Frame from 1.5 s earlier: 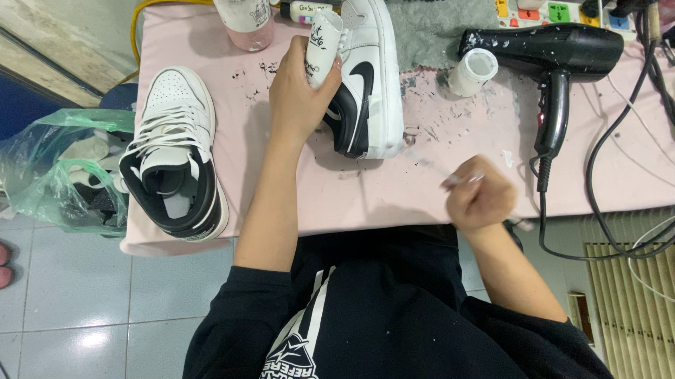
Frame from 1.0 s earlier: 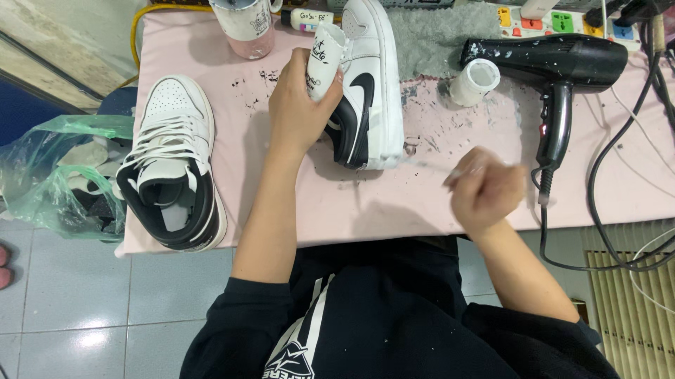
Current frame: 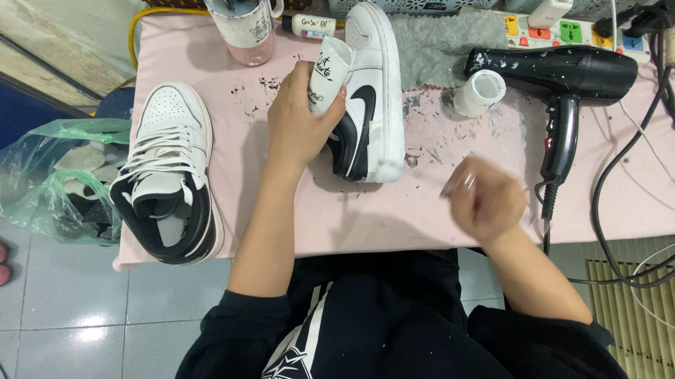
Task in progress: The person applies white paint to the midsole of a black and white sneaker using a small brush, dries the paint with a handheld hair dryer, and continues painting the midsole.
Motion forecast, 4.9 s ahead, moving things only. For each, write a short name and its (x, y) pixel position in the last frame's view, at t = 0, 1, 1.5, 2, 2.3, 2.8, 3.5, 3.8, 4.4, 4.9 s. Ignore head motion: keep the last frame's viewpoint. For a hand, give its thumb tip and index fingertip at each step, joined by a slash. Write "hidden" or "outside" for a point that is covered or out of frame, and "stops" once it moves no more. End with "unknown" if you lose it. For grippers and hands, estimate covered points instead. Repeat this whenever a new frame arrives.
cut-open white paint tube: (329, 75) (358, 123) (358, 121) (351, 102) (328, 85) (312, 124) (345, 147) (345, 151) stops
thin clear-handled paintbrush: (466, 191) (468, 190) (490, 130) (526, 168) (504, 200) (533, 189) (517, 216) (531, 181) (503, 158) (467, 224)
left hand: (344, 92)/(320, 76) (357, 124)/(364, 90) (357, 124)/(362, 90) (347, 119)/(347, 77) (337, 104)/(317, 75) (340, 143)/(302, 124) (367, 163)/(339, 140) (370, 165)/(344, 143) stops
right hand: (464, 171)/(468, 180) (442, 175)/(466, 176) (534, 103)/(538, 116) (555, 146)/(553, 158) (530, 181)/(533, 190) (563, 189)/(554, 193) (536, 210)/(538, 220) (549, 171)/(551, 184) (515, 144)/(521, 155) (469, 215)/(484, 221)

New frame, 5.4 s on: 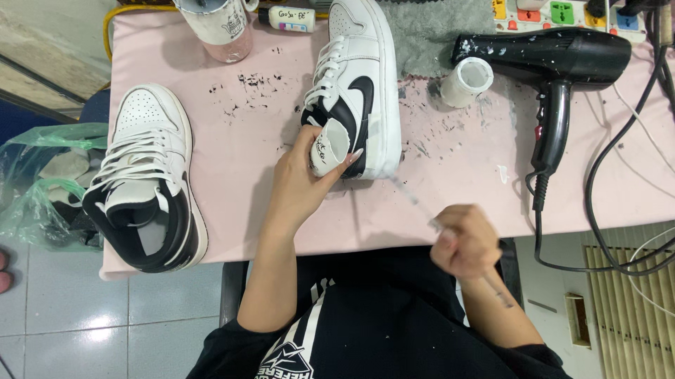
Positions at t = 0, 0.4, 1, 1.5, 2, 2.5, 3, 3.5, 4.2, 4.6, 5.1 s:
thin clear-handled paintbrush: (451, 239) (455, 231) (433, 242) (460, 211) (454, 225) (465, 213) (469, 168) (472, 161) (479, 130) (474, 139) (523, 155)
left hand: (353, 157)/(327, 137) (353, 156)/(326, 138) (354, 157)/(327, 137) (352, 156)/(327, 137) (353, 157)/(327, 141) (351, 157)/(327, 143) (351, 157)/(328, 143) (348, 164)/(327, 143) (345, 167)/(330, 141) (351, 164)/(328, 144) (353, 166)/(332, 149)
right hand: (448, 225)/(450, 237) (458, 223)/(455, 221) (435, 229)/(436, 236) (450, 184)/(453, 199) (443, 198)/(451, 214) (461, 189)/(461, 196) (467, 151)/(476, 155) (470, 144)/(488, 135) (472, 117)/(483, 117) (473, 127)/(487, 131) (531, 133)/(533, 138)

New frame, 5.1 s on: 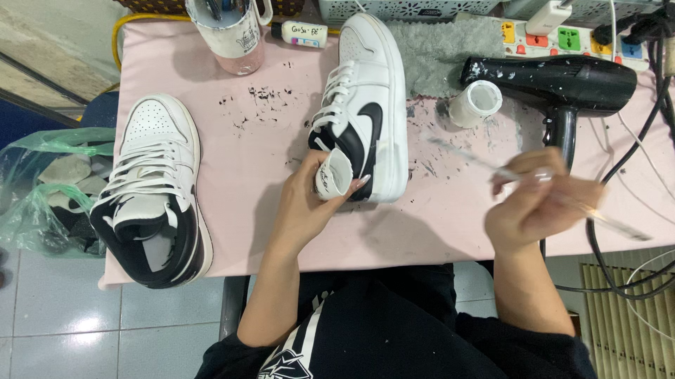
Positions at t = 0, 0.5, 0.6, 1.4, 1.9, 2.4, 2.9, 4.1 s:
black and white sneaker: (365, 108) (357, 133) (349, 133) (355, 137) (357, 138) stops
cut-open white paint tube: (333, 176) (314, 191) (306, 191) (313, 195) (316, 192) (320, 181) (322, 182) (330, 197)
thin clear-handled paintbrush: (536, 186) (526, 199) (494, 197) (508, 161) (503, 173) (501, 174) (490, 164) (446, 211)
left hand: (360, 185)/(340, 167) (326, 208)/(315, 179) (324, 207)/(309, 180) (318, 215)/(314, 181) (327, 211)/(320, 180) (338, 211)/(331, 171) (339, 211)/(337, 178) (331, 216)/(341, 182)
right hand: (545, 165)/(548, 171) (525, 183)/(538, 185) (498, 194)/(514, 187) (485, 157)/(493, 153) (477, 169)/(487, 164) (485, 169)/(493, 165) (484, 159)/(495, 154) (369, 207)/(379, 200)

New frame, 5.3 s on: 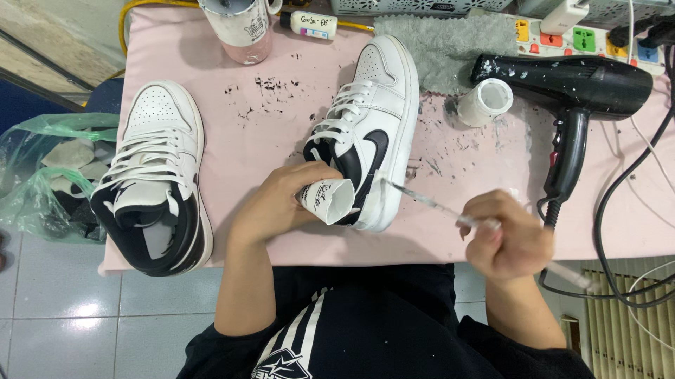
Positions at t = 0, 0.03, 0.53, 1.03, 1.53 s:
thin clear-handled paintbrush: (485, 231) (490, 224) (489, 229) (488, 212) (501, 198)
right hand: (490, 215)/(510, 214) (497, 212)/(514, 209) (498, 218)/(511, 222) (503, 203)/(488, 209) (506, 179)/(515, 183)

